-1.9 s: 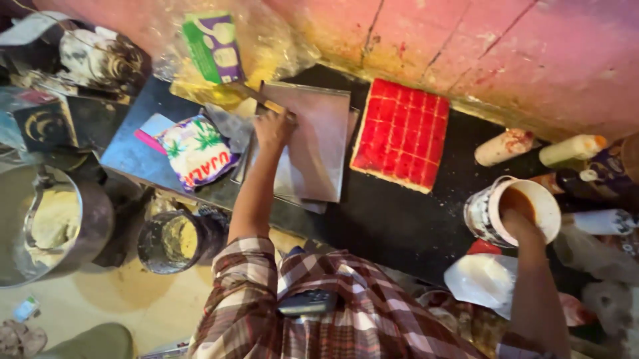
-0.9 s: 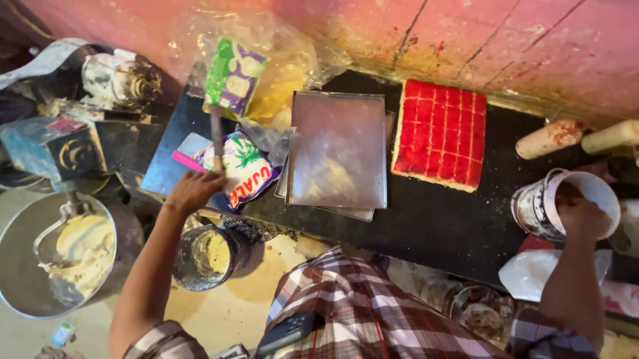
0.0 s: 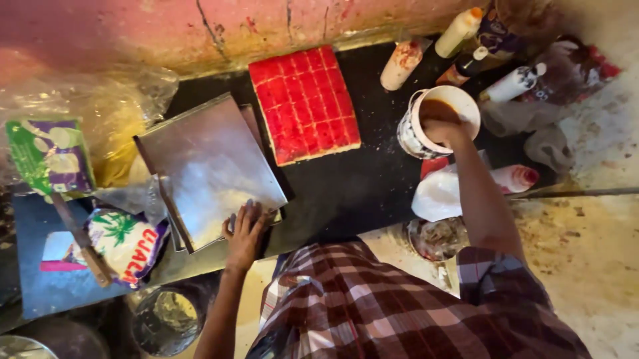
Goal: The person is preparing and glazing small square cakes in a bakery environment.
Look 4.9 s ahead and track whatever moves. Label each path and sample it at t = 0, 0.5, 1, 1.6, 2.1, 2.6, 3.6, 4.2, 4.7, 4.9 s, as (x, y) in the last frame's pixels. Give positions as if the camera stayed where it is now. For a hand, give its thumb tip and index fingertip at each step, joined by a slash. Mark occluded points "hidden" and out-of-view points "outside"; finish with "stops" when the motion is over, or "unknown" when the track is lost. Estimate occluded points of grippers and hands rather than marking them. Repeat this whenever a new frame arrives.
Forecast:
long wooden-handled knife: (72, 227) (72, 227) (72, 227) (98, 209) (108, 258) (145, 320) (202, 195) (194, 195) (160, 232) (159, 249)
Ujala coconut powder bag: (125, 245) (125, 245) (125, 245) (125, 245) (125, 245) (125, 245) (140, 268) (138, 274) (156, 281) (158, 280)
square metal baking tray: (212, 172) (210, 157) (208, 198) stops
left hand: (260, 229)/(263, 210) (262, 210)/(253, 195) (129, 196)/(112, 199) (138, 242)/(117, 248) (148, 279)/(132, 280) (209, 331)/(201, 317) (185, 302)/(158, 287) (93, 315)/(87, 311) (124, 306)/(109, 301) (122, 304)/(115, 303)
right hand: (427, 119)/(421, 120) (428, 135)/(419, 128) (424, 112)/(430, 112) (447, 111)/(448, 112) unknown

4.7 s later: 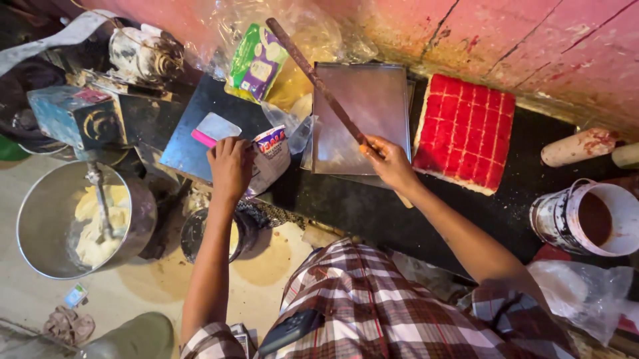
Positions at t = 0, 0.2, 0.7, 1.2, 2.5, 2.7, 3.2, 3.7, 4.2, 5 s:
long wooden-handled knife: (337, 111) (331, 121) (339, 127) (333, 144) (320, 136) (312, 140) (301, 153) (302, 161) (298, 162) (272, 101)
Ujala coconut powder bag: (268, 160) (268, 160) (263, 164) (275, 165) (259, 137) (259, 143) (257, 148) (252, 149) (243, 150) (242, 139)
left hand: (253, 154)/(249, 142) (251, 152)/(249, 147) (263, 143)/(253, 123) (264, 135)/(266, 135) (248, 111)/(245, 107) (255, 112)/(251, 107) (251, 113)/(249, 115) (243, 116)/(239, 110) (239, 115)/(238, 109) (213, 110)/(215, 114)
right hand: (362, 147)/(362, 133) (353, 157)/(352, 149) (357, 159)/(357, 154) (353, 175)/(350, 168) (337, 160)/(334, 157) (328, 163)/(325, 159) (312, 171)/(305, 150) (315, 185)/(307, 160) (307, 184)/(299, 160) (272, 128)/(275, 105)

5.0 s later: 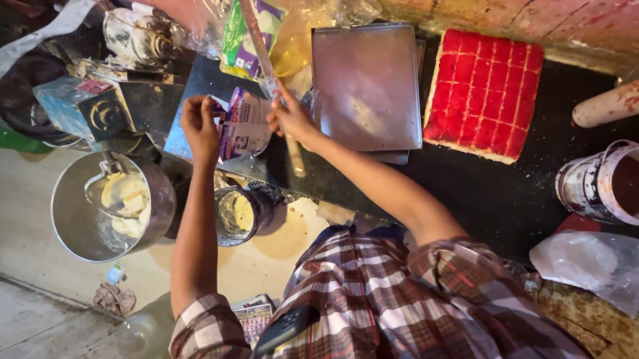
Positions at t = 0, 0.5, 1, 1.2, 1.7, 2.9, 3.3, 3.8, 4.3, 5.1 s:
long wooden-handled knife: (270, 82) (300, 87) (342, 95) stops
Ujala coconut powder bag: (245, 126) (254, 130) (300, 160) (387, 178) outside outside outside outside (635, 248) (617, 247)
left hand: (208, 99)/(211, 103) (219, 95)/(220, 99) (270, 118)/(265, 119) (367, 116)/(364, 114) outside outside outside outside (576, 241)/(574, 223) (573, 235)/(584, 240)
right hand: (273, 111)/(275, 86) (252, 118)/(241, 103) (296, 180)/(307, 122) (366, 220)/(400, 154) (600, 242)/outside outside outside outside outside outside

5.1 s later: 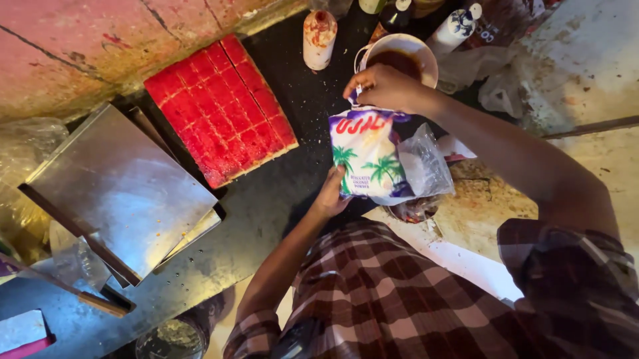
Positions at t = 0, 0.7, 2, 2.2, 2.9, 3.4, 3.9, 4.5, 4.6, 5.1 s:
Ujala coconut powder bag: (368, 154) (364, 129) (368, 132) (369, 126) (371, 130) (371, 121) (357, 101) (275, 3) outside (283, 10)
left hand: (343, 169)/(359, 159) (346, 142)/(369, 138) (350, 137)/(368, 129) (352, 135)/(367, 129) (349, 132)/(374, 131) (356, 135)/(372, 135) (343, 131)/(336, 104) (273, 40)/(258, 15) (277, 36)/(264, 13) (277, 30)/(254, 8)
right hand: (361, 100)/(347, 95) (343, 86)/(335, 76) (342, 78)/(336, 73) (340, 76)/(338, 73) (341, 76)/(340, 75) (350, 73)/(348, 68) (387, 63)/(388, 57) (427, 31)/(425, 19) (439, 47)/(436, 35) (426, 80)/(422, 70)

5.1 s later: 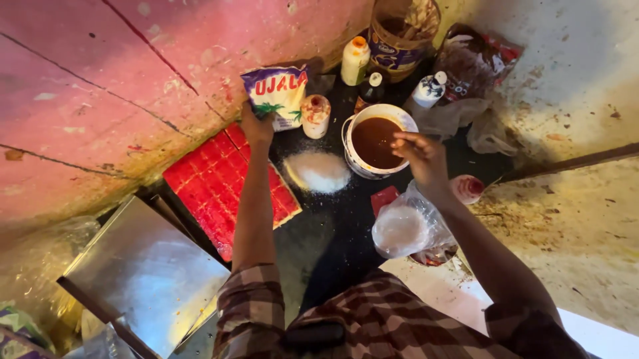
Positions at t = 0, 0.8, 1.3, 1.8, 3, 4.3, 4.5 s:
Ujala coconut powder bag: (276, 97) (291, 82) stops
square metal baking tray: (143, 277) (143, 277) (147, 272) (169, 263) (169, 259) outside (178, 295)
small red-topped cake square: hidden hidden (175, 164) (187, 149) (217, 172) (260, 165) (282, 156)
left hand: (273, 112)/(252, 98) (201, 333)/(180, 335) (228, 306)/(214, 298) (233, 313)/(227, 303) (156, 301)/(153, 303) outside (160, 355)/(145, 353)
right hand: (401, 141)/(397, 132) (272, 207)/(268, 195) (177, 187)/(169, 169) (183, 171)/(170, 154) (215, 163)/(210, 161) (264, 167)/(257, 146) (287, 162)/(279, 134)

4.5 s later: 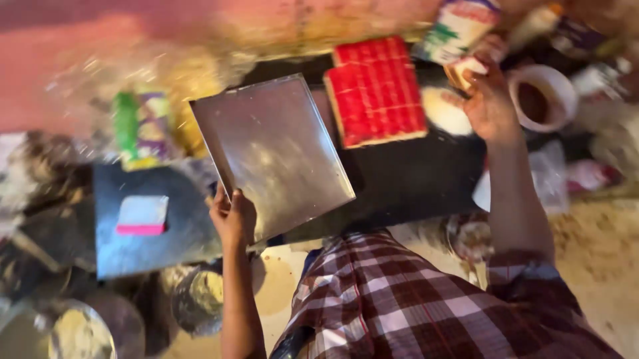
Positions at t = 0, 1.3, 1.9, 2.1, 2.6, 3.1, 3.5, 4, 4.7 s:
square metal baking tray: (273, 157) (317, 135) stops
small red-topped cake square: (466, 72) (576, 109) (557, 114) (592, 106) (529, 117) (562, 119) (522, 124) (592, 104) (595, 100)
left hand: (234, 196)/(222, 188) (330, 189)/(320, 177) (392, 194)/(390, 175) (390, 194)/(386, 174) (391, 193)/(385, 171) stops
right hand: (472, 78)/(477, 50) (593, 108)/(592, 95) (562, 123)/(584, 96) (610, 115)/(613, 94) (518, 133)/(534, 103) (579, 110)/(575, 97) (517, 128)/(514, 115) (581, 114)/(599, 82) (577, 110)/(615, 71)

